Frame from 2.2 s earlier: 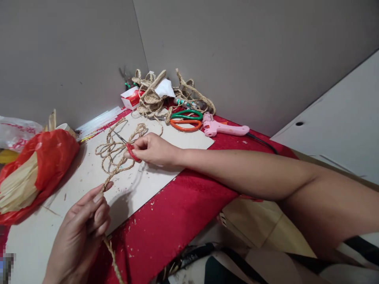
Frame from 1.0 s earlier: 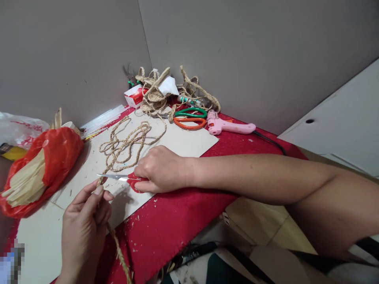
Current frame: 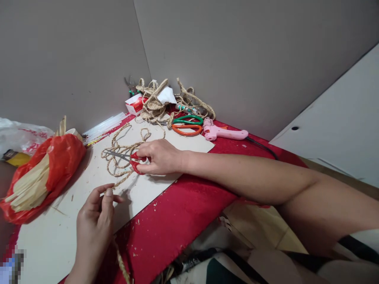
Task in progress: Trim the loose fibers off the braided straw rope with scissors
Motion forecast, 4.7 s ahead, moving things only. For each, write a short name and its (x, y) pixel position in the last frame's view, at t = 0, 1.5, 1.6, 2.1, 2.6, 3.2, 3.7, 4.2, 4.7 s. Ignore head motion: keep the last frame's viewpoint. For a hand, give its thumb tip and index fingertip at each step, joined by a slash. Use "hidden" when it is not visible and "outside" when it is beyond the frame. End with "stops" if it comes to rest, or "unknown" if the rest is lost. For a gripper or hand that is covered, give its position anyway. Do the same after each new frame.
red-handled scissors: (129, 159) (126, 162) (127, 161) (129, 184) (128, 184) (130, 186) (127, 171) (128, 182) (127, 161)
braided straw rope: (123, 174) (129, 176) (119, 169) (106, 172) (109, 171) (112, 173) (108, 171) (111, 167) (115, 169)
left hand: (115, 191)/(116, 188) (128, 200)/(130, 197) (121, 194)/(123, 192) (107, 192)/(109, 192) (110, 193)/(110, 193) (112, 190)/(113, 193) (105, 193)/(108, 185) (111, 195)/(109, 188) (118, 196)/(116, 185)
right hand: (135, 166)/(142, 165) (126, 176)/(139, 175) (131, 174)/(144, 173) (140, 190)/(146, 177) (140, 191)/(146, 177) (140, 192)/(149, 183) (137, 179)/(148, 174) (139, 187)/(145, 176) (126, 178)/(144, 180)

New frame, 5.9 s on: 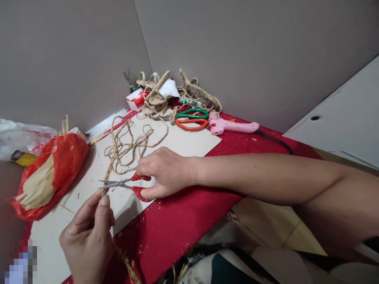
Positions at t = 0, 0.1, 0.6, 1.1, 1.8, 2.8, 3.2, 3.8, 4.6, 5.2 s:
red-handled scissors: (126, 185) (126, 185) (128, 182) (128, 181) (130, 180) (129, 179) (127, 164) (132, 150) (135, 143) (131, 182)
braided straw rope: (111, 166) (110, 166) (113, 164) (112, 163) (110, 161) (110, 161) (112, 164) (133, 169) (133, 165) (118, 166)
left hand: (108, 199)/(103, 194) (105, 199)/(102, 193) (111, 195)/(108, 188) (111, 192)/(108, 186) (113, 193)/(107, 184) (112, 190)/(111, 186) (114, 189)/(115, 178) (129, 199)/(133, 193) (132, 200)/(134, 188) (116, 193)/(114, 187)
right hand: (140, 191)/(148, 182) (140, 193)/(145, 178) (138, 189)/(146, 175) (140, 186)/(149, 181) (141, 185)/(150, 177) (139, 185)/(146, 176) (135, 174)/(148, 175) (126, 167)/(144, 168) (126, 156)/(145, 161) (143, 189)/(148, 173)

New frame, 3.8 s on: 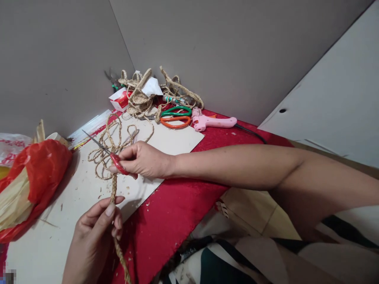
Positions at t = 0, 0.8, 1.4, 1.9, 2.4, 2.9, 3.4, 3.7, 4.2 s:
red-handled scissors: (111, 155) (114, 148) (115, 188) (115, 183) (114, 184) (113, 186) (111, 166) (108, 155) (112, 138)
braided straw rope: (114, 175) (115, 171) (100, 173) (97, 171) (94, 169) (94, 170) (100, 172) (107, 172) (117, 167)
left hand: (113, 208)/(118, 200) (114, 209)/(118, 195) (99, 203)/(97, 196) (96, 205)/(93, 196) (94, 206)/(91, 193) (92, 207)/(86, 194) (96, 203)/(94, 195) (112, 206)/(114, 199) (116, 205)/(113, 199)
right hand: (104, 175)/(126, 174) (104, 163)/(126, 166) (128, 195)/(134, 177) (126, 191)/(137, 178) (126, 189)/(136, 182) (125, 193)/(133, 178) (118, 179)/(134, 180) (104, 176)/(110, 176) (114, 153)/(132, 154)

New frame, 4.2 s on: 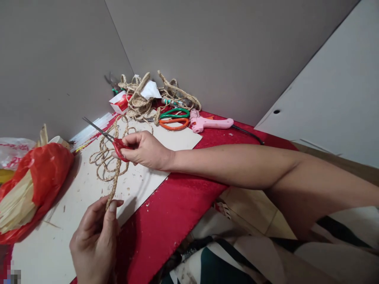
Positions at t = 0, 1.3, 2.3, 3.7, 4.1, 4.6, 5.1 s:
red-handled scissors: (113, 141) (112, 157) (109, 183) (114, 178) (112, 181) (111, 176) (111, 182)
braided straw rope: (117, 169) (124, 177) (79, 174) (92, 167) (90, 169) (87, 169) (82, 171)
left hand: (117, 205)/(114, 200) (129, 207)/(130, 192) (88, 211)/(90, 187) (100, 202)/(93, 189) (90, 203)/(89, 188) (88, 209)/(89, 185) (89, 208)/(90, 184)
right hand: (114, 156)/(131, 156) (116, 168)/(128, 169) (119, 186)/(125, 177) (126, 181)/(134, 173) (124, 187)/(130, 173) (122, 179)/(129, 172) (121, 186)/(126, 177)

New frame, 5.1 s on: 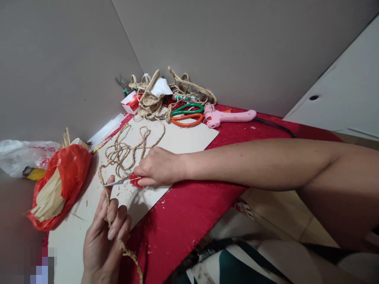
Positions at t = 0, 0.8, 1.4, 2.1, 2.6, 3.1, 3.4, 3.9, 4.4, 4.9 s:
red-handled scissors: (127, 179) (132, 189) (132, 182) (134, 185) (134, 188) (134, 185) (131, 182) (129, 181) (128, 172) (129, 182)
braided straw rope: (101, 170) (112, 171) (104, 169) (117, 170) (121, 171) (119, 171) (111, 171) (113, 172) (111, 176) (112, 172)
left hand: (110, 203)/(109, 181) (112, 199)/(110, 195) (108, 199)/(106, 195) (117, 196)/(117, 193) (121, 198)/(123, 196) (116, 195)/(117, 194) (104, 198)/(108, 189) (111, 197)/(113, 192) (114, 202)/(115, 185) (113, 198)/(113, 191)
right hand: (137, 183)/(141, 175) (141, 202)/(157, 192) (145, 190)/(153, 179) (145, 189)/(151, 174) (145, 193)/(151, 182) (144, 188)/(150, 180) (143, 186)/(145, 171) (140, 184)/(145, 171) (139, 177)/(145, 167) (140, 189)/(145, 173)

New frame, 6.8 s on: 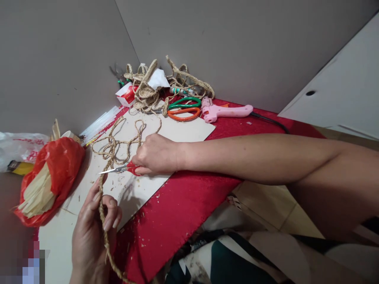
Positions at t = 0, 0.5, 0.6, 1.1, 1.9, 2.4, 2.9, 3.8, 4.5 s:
red-handled scissors: (124, 168) (122, 178) (123, 180) (125, 181) (125, 180) (126, 178) (126, 178) (116, 167) (120, 148)
braided straw rope: (107, 166) (108, 168) (108, 168) (113, 169) (112, 170) (112, 169) (113, 169) (129, 184) (137, 171)
left hand: (102, 195)/(103, 179) (101, 193)/(104, 188) (102, 193)/(103, 193) (109, 192)/(107, 192) (101, 195)/(104, 191) (106, 195)/(106, 187) (110, 193)/(109, 190) (127, 197)/(130, 188) (136, 202)/(128, 198)
right hand: (134, 172)/(141, 164) (133, 183)/(140, 170) (134, 186)/(140, 170) (136, 183)/(145, 174) (135, 184)/(144, 170) (137, 182)/(146, 172) (137, 182)/(144, 171) (126, 176)/(128, 178) (125, 158)/(133, 160)

